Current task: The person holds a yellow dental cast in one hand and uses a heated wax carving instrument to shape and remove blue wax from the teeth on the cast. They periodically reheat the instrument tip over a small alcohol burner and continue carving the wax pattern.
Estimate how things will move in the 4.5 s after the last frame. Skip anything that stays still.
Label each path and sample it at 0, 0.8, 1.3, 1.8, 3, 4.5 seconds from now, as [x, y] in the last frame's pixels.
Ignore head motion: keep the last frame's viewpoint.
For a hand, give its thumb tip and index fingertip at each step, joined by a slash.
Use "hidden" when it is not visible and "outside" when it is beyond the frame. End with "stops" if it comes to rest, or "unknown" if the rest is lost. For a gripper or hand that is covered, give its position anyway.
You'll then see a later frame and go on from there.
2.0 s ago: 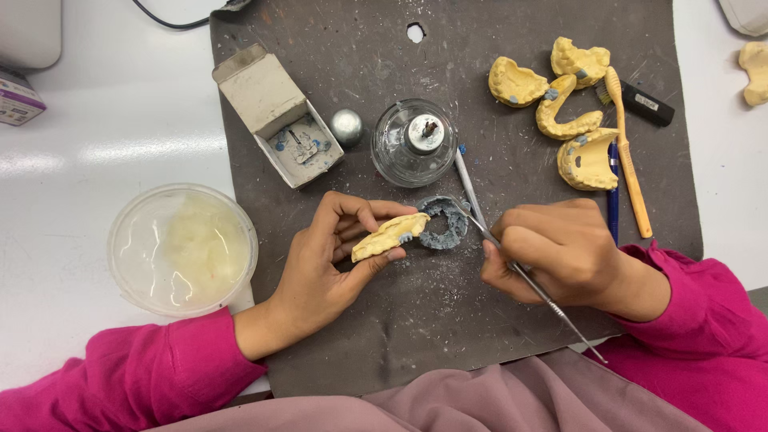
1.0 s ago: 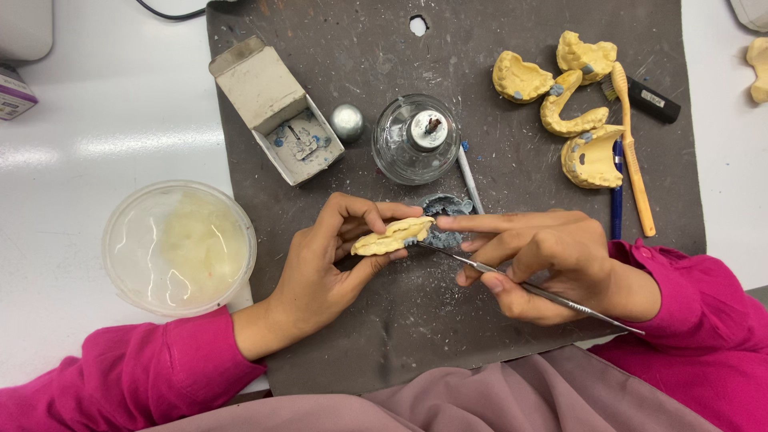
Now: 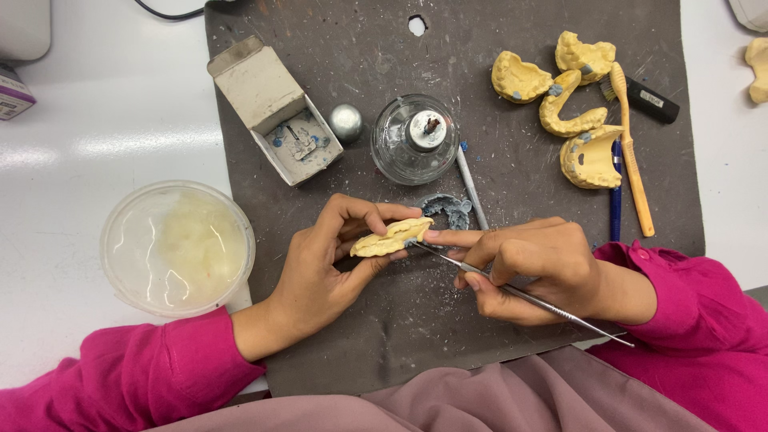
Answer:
metal wax carving instrument: [523, 295] [523, 297] [520, 294] [518, 296] [545, 278] [513, 186]
right hand: [468, 272]/[497, 282] [468, 274]/[498, 284] [465, 278]/[495, 280] [461, 276]/[496, 282] [493, 252]/[521, 258] [489, 179]/[517, 165]

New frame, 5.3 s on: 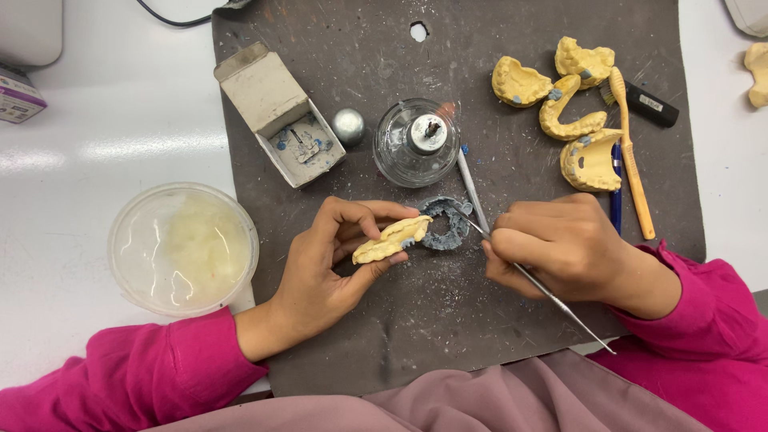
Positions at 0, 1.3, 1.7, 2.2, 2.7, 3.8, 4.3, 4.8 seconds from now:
metal wax carving instrument: [535, 282] [530, 293] [527, 296] [528, 299] [527, 297] [535, 297] [521, 303] [515, 304]
right hand: [491, 243]/[526, 252] [478, 266]/[511, 282] [474, 271]/[505, 286] [473, 273]/[502, 285] [473, 272]/[502, 284] [480, 272]/[510, 282] [469, 277]/[513, 286] [463, 278]/[516, 290]

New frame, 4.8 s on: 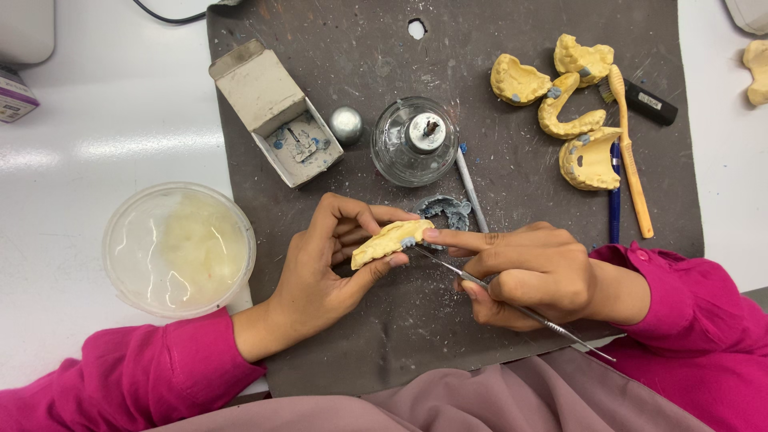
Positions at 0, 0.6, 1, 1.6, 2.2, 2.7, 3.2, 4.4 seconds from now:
yellow dental cast with blue wax: [391, 241] [391, 242] [391, 242] [391, 242] [391, 242] [390, 243] [391, 243] [381, 221]
metal wax carving instrument: [514, 302] [516, 303] [514, 303] [511, 302] [509, 301] [511, 302] [512, 305] [539, 232]
left hand: [398, 256]/[370, 228] [397, 254]/[369, 227] [398, 256]/[368, 228] [398, 255]/[367, 229] [400, 256]/[369, 229] [398, 256]/[370, 229] [399, 258]/[369, 229] [385, 236]/[380, 193]
right hand: [462, 276]/[515, 289] [464, 274]/[518, 284] [462, 280]/[508, 288] [460, 280]/[508, 288] [460, 277]/[510, 288] [463, 270]/[507, 282] [463, 273]/[513, 286] [509, 203]/[536, 198]

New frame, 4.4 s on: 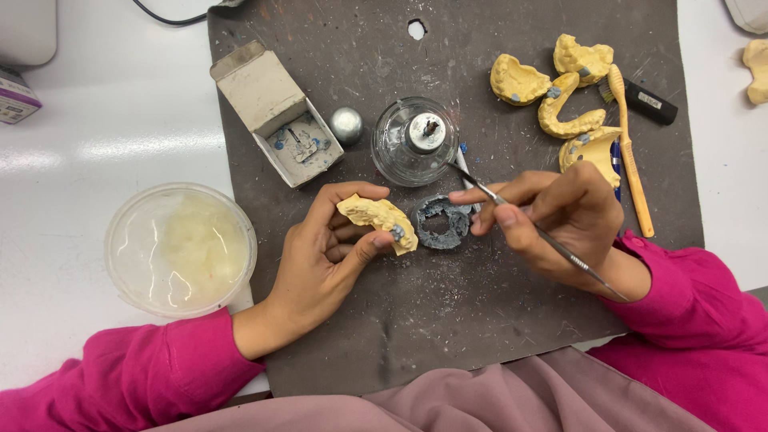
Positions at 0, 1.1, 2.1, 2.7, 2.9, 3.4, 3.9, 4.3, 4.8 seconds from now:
metal wax carving instrument: [539, 232] [515, 192] [533, 204] [513, 273] [505, 273] [559, 285] [525, 291] stops
left hand: [385, 236]/[380, 193] [378, 226]/[359, 144] [385, 237]/[367, 154] [388, 242]/[371, 161] [390, 241]/[373, 159] [391, 247]/[383, 169] [393, 252]/[396, 197] [395, 254]/[400, 195] [393, 248]/[370, 208]
right hand: [510, 203]/[536, 198] [495, 178]/[525, 163] [505, 182]/[536, 169] [473, 236]/[504, 249] [469, 239]/[497, 248] [493, 241]/[532, 254] [481, 268]/[500, 271] [476, 266]/[502, 281] [470, 269]/[501, 284]

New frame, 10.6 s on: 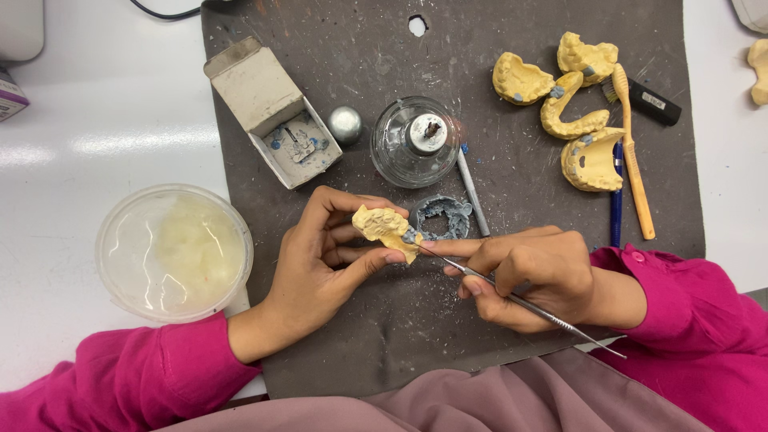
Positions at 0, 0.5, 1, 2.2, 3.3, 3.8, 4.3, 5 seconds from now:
yellow dental cast with blue wax: [386, 230] [386, 232] [388, 233] [387, 218] [394, 222] [398, 227] [406, 226] [406, 227]
metal wax carving instrument: [521, 300] [522, 303] [523, 302] [515, 194] [529, 277] [501, 274] [537, 282] [536, 287]
left hand: [391, 251]/[373, 209] [392, 255]/[369, 214] [392, 255]/[370, 214] [383, 246]/[374, 193] [389, 249]/[380, 180] [391, 253]/[382, 184] [397, 253]/[405, 184] [400, 257]/[402, 187]
right hand: [469, 275]/[505, 287] [470, 277]/[508, 288] [470, 275]/[507, 287] [491, 179]/[524, 169] [486, 237]/[527, 253] [471, 249]/[483, 250] [483, 260]/[522, 269] [478, 261]/[523, 275]

